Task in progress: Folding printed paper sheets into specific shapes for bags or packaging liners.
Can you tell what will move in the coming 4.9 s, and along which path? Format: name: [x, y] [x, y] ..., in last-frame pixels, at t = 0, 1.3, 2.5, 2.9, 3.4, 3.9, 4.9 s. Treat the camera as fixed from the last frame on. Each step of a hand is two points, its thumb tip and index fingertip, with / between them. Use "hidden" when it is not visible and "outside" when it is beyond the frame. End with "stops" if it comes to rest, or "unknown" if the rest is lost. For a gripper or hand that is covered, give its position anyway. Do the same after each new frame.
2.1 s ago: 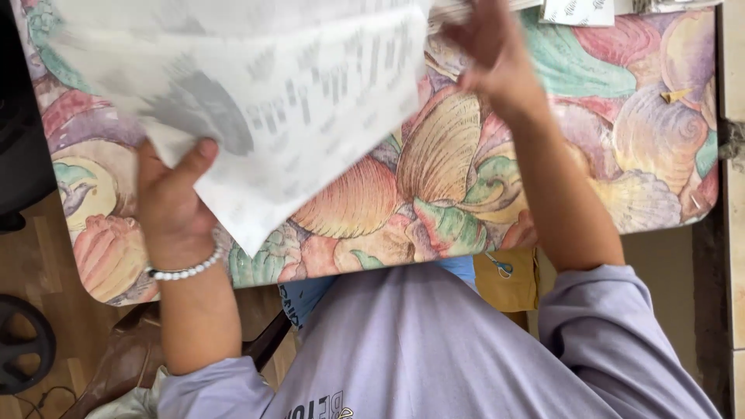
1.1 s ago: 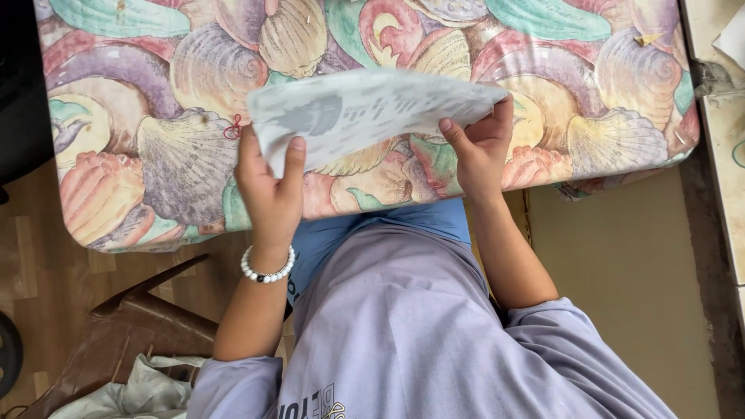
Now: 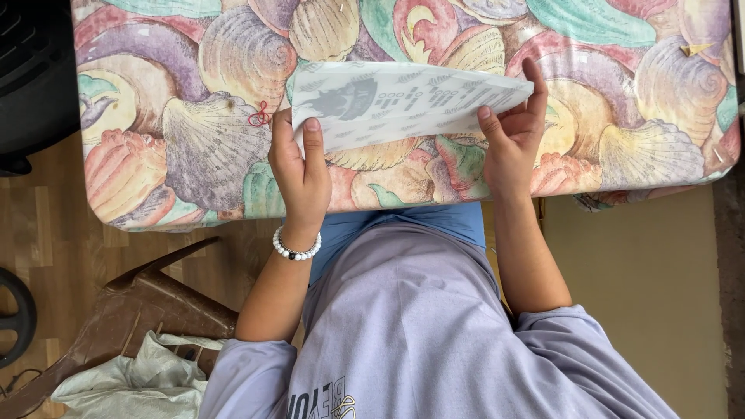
white paper sheets with grey logo print: [402, 102] [400, 91] [394, 164] [395, 174] [397, 160] [406, 131] [414, 104]
left hand: [309, 122]/[309, 109] [317, 119]/[308, 95] [348, 147]/[360, 131] [339, 131]/[340, 122] [318, 155]/[304, 88] [330, 139]/[334, 139] [319, 133]/[327, 126]
right hand: [484, 106]/[528, 63] [472, 80]/[498, 36] [432, 123]/[435, 131] [429, 138]/[435, 140] [421, 122]/[425, 120] [526, 108]/[545, 35] [491, 109]/[535, 67]

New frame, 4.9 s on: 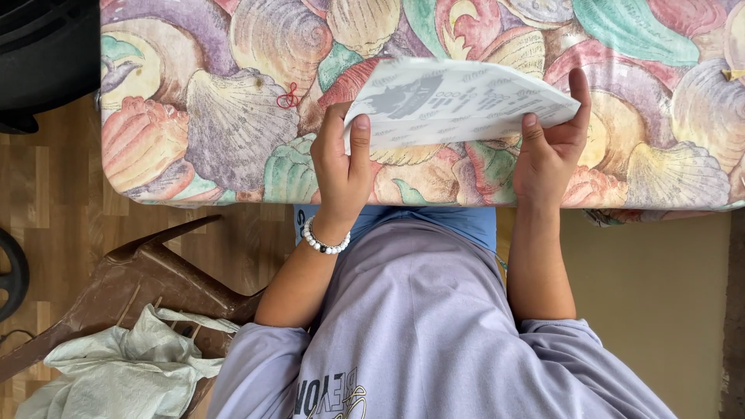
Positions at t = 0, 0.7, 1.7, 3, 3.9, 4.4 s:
white paper sheets with grey logo print: [454, 101] [451, 105] [453, 145] [435, 44] [431, 22] [421, 27]
left hand: [359, 121]/[365, 115] [359, 125]/[367, 121] [396, 83]/[399, 54] [377, 2]/[383, 1] outside outside
right hand: [529, 114]/[579, 75] [532, 112]/[624, 75] [453, 65]/[446, 72] outside outside unknown

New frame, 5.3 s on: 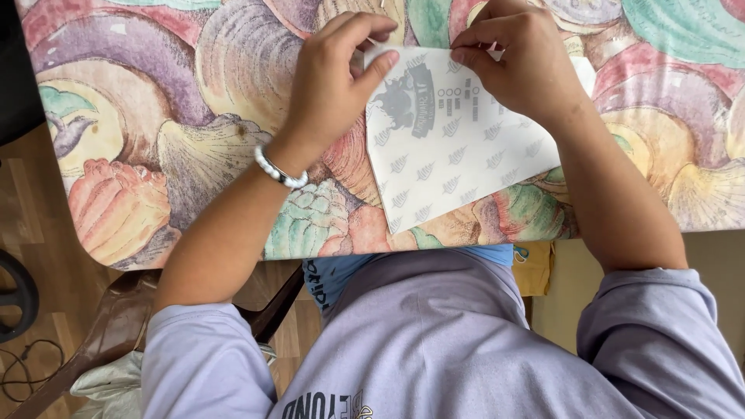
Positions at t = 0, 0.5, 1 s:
white paper sheets with grey logo print: [460, 126] [468, 112] [490, 75]
left hand: [393, 54]/[394, 33] [401, 55]/[373, 13] [402, 54]/[391, 70]
right hand: [459, 49]/[455, 50] [479, 36]/[475, 39] outside/[697, 27]

